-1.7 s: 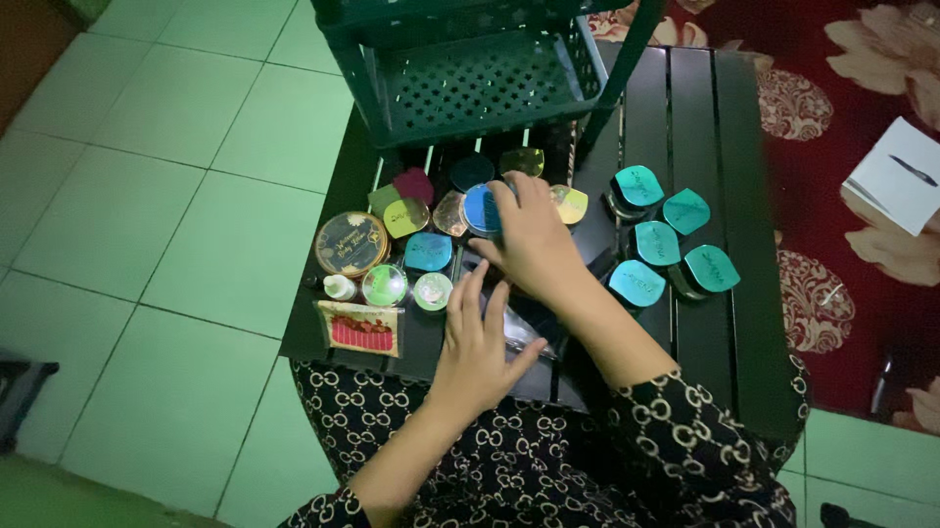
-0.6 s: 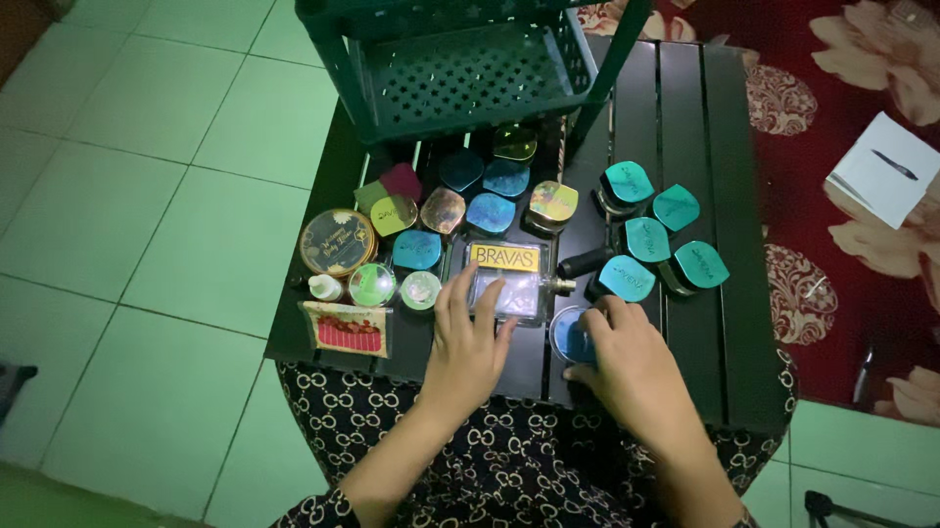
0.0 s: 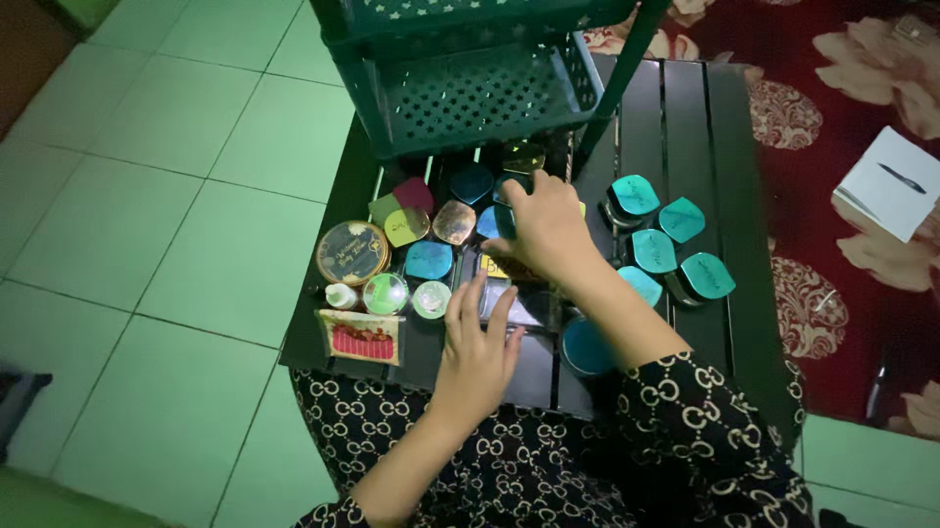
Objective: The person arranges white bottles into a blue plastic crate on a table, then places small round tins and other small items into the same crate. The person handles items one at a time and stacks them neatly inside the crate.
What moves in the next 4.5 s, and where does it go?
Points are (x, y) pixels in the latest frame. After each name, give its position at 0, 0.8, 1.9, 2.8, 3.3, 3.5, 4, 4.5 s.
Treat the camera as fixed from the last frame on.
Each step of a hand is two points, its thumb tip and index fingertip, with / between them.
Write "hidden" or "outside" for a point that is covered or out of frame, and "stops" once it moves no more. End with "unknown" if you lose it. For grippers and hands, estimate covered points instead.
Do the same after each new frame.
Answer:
teal-lidded cream jar: (510, 188) (510, 190) (714, 198) (668, 192) stops
teal-lidded cream jar: (495, 223) (498, 228) (717, 238) (683, 234) stops
teal-lidded cream jar: (472, 182) (472, 182) (472, 182) (472, 182) (459, 185) (458, 183) (615, 138) (631, 152)
right hand: (489, 251)/(508, 194) (493, 259)/(489, 198) (707, 275)/(688, 226) (671, 172)/(666, 156) (483, 210)/(450, 177) (483, 205)/(456, 171) (614, 174)/(628, 112) (638, 180)/(627, 136)

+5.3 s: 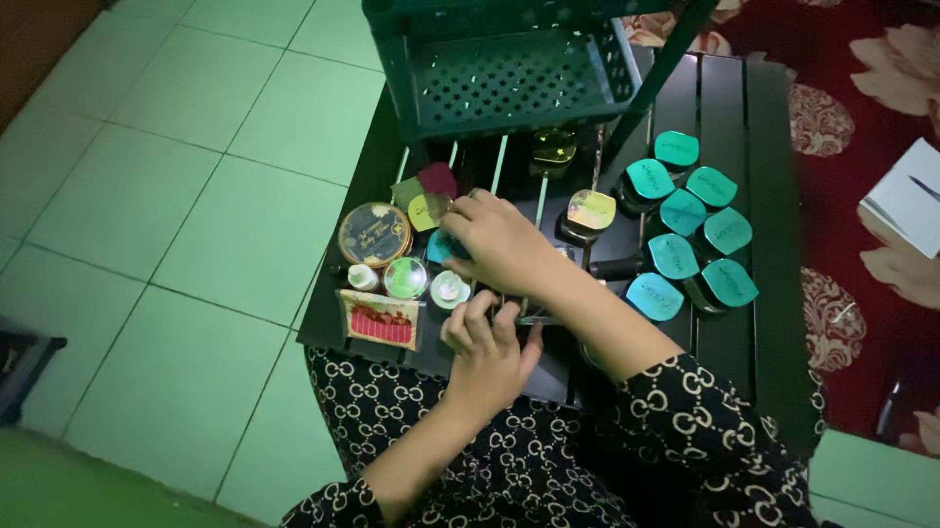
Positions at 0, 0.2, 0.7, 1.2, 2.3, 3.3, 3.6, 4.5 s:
teal-lidded cream jar: (445, 246) (444, 250) (636, 202) (649, 217) (637, 232) stops
gold-lidded cream jar: (477, 210) (477, 210) (477, 210) (477, 210) (477, 210) (477, 210) (498, 204) (546, 194)
gold-lidded cream jar: (427, 211) (427, 211) (427, 211) (427, 211) (427, 211) (427, 211) (427, 211) (466, 219)
Bravas glass perfume bottle: (540, 287) (541, 282) (529, 286) (527, 287) (529, 285) (527, 297) stops
left hand: (534, 329)/(511, 302) (533, 330)/(511, 306) (532, 331)/(511, 307) (532, 333)/(511, 307) (515, 329)/(515, 303) (522, 332)/(514, 305) stops
right hand: (451, 270)/(445, 229) (455, 279)/(444, 232) (613, 223)/(647, 186) (629, 234)/(665, 204) (605, 272)/(592, 241) (504, 239)/(497, 194) (490, 245)/(488, 218) (466, 236)/(462, 192)

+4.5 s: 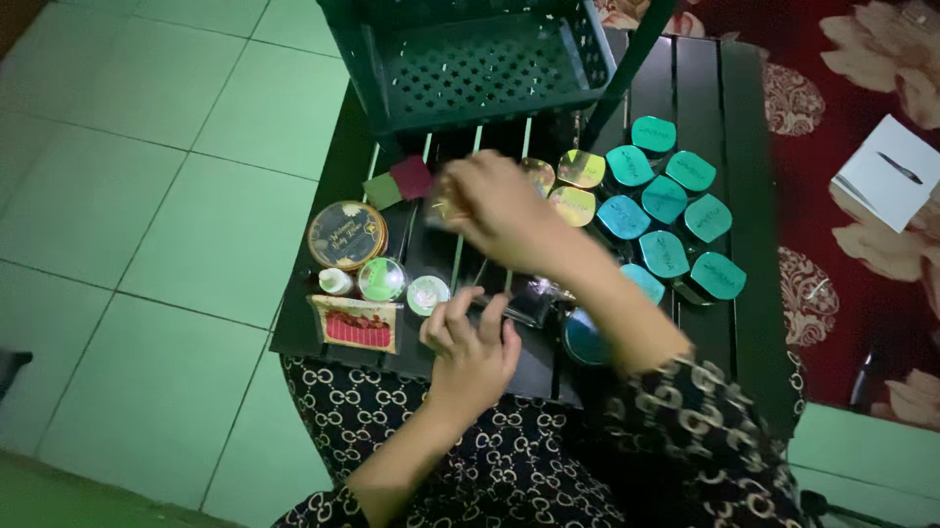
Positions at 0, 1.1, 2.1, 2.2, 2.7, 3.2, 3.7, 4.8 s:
round blue-lidded jar: (585, 337) (585, 337) (591, 330) (588, 330) (569, 311) stops
gold-lidded cream jar: (452, 205) (574, 251) (569, 244) stops
Bravas glass perfume bottle: (514, 290) (483, 265) (474, 252) (471, 255) (481, 258) stops
red and cream sachet: (355, 324) (355, 324) (355, 324) (355, 324) (355, 324) (376, 340) (484, 352) (540, 329)
left hand: (506, 325)/(503, 293) (527, 295)/(501, 264) (504, 310)/(531, 266) (507, 309)/(532, 268) (418, 323)/(390, 294) (353, 323)/(336, 311) (466, 346)/(461, 344) (521, 339)/(518, 312)
right hand: (452, 223)/(448, 176) (586, 266)/(562, 234) (597, 352)/(599, 323) (594, 365)/(593, 332) (565, 343)/(557, 305) (498, 332)/(491, 304) (511, 356)/(515, 334) (549, 299)/(553, 261)

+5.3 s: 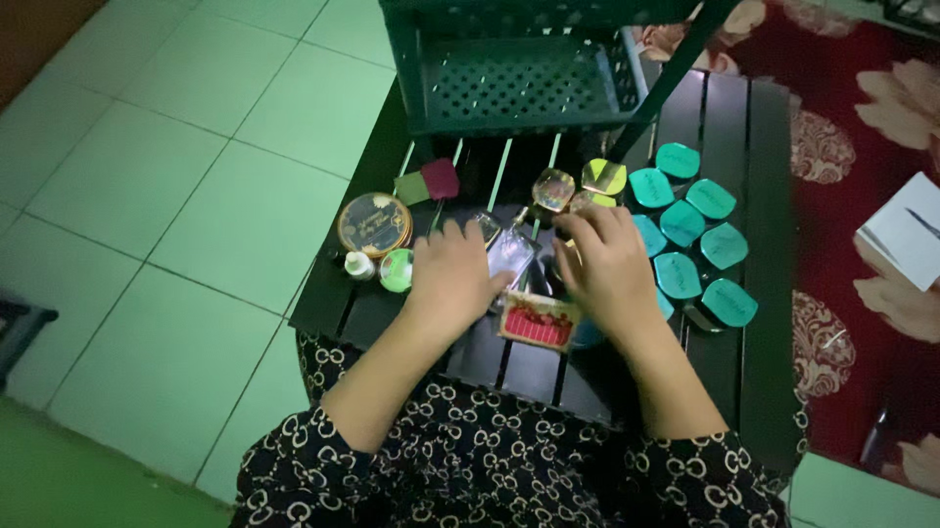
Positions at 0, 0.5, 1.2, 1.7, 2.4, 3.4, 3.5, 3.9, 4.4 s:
Bravas glass perfume bottle: (496, 252) (499, 257) (510, 214) (546, 237) (531, 227) outside outside outside outside
left hand: (510, 281)/(471, 240) (508, 295)/(478, 216) (540, 266)/(473, 196) (529, 263)/(507, 218) (515, 254)/(488, 209) (535, 55)/outside (530, 49)/outside (523, 64)/outside (515, 79)/outside
right hand: (557, 245)/(559, 221) (558, 244)/(560, 220) (550, 254)/(546, 225) (580, 239)/(579, 207) (568, 243)/(581, 191) outside outside outside outside

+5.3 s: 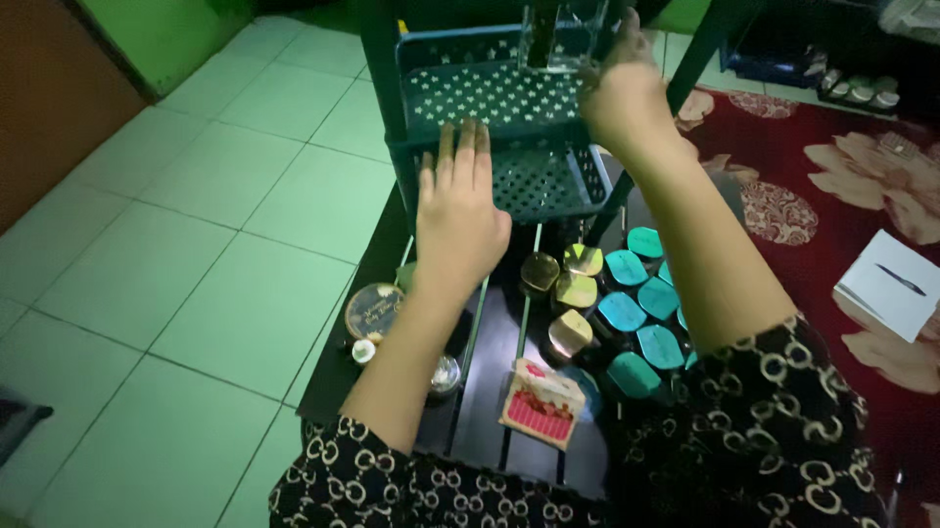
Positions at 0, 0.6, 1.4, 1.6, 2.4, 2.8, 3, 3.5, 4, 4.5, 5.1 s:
round black and gold tub: (374, 312) (374, 312) (374, 312) (374, 312) (374, 312) (374, 312) (374, 312) (374, 312) (392, 323) (426, 321) (472, 310)
small white bottle: (363, 352) (363, 352) (363, 352) (363, 352) (363, 352) (363, 352) (363, 352) (363, 352) (382, 368) (414, 374) (459, 369)
small green jar with clear lid: (408, 389) (408, 389) (408, 389) (408, 389) (408, 389) (408, 389) (408, 389) (408, 389) (417, 376) (450, 376) (494, 370)
small round white jar: (444, 374) (444, 374) (444, 374) (444, 374) (444, 374) (444, 374) (444, 374) (444, 374) (444, 374) (469, 413) (500, 414)
left hand: (491, 207)/(478, 128) (521, 331)/(501, 267) (552, 431)/(533, 376) (553, 432)/(530, 377) (550, 440)/(527, 385) (548, 439)/(525, 386) (547, 438)/(522, 385) (474, 438)/(455, 391) (401, 384)/(341, 354) (442, 382)/(382, 354) (481, 381)/(432, 343)
right hand: (590, 86)/(614, 53) (572, 325)/(594, 277) (567, 432)/(581, 393) (563, 430)/(581, 391) (562, 438)/(574, 399) (560, 438)/(571, 401) (559, 436)/(571, 399) (509, 378)/(502, 344) (427, 361)/(383, 329) (457, 360)/(429, 333) (499, 332)/(476, 310)

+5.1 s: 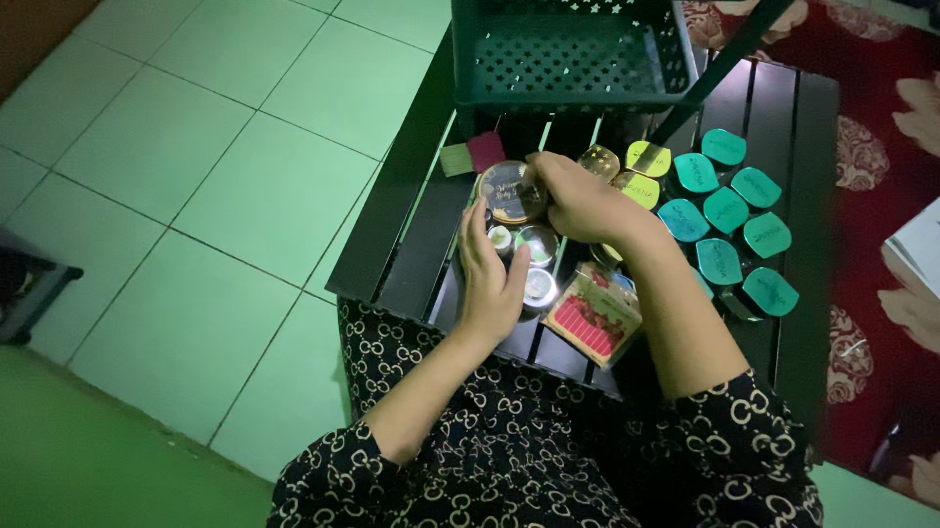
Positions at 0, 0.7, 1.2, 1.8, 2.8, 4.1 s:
round black and gold tub: (511, 192) (522, 177) (563, 210) (612, 191) outside outside
left hand: (526, 248)/(479, 202) (515, 247)/(475, 204) (501, 250)/(486, 192) (494, 249)/(453, 171) (503, 252)/(477, 178) (494, 246)/(469, 175)
right hand: (547, 207)/(527, 179) (516, 209)/(527, 154) (552, 266)/(584, 189) (580, 250)/(632, 175) outside outside

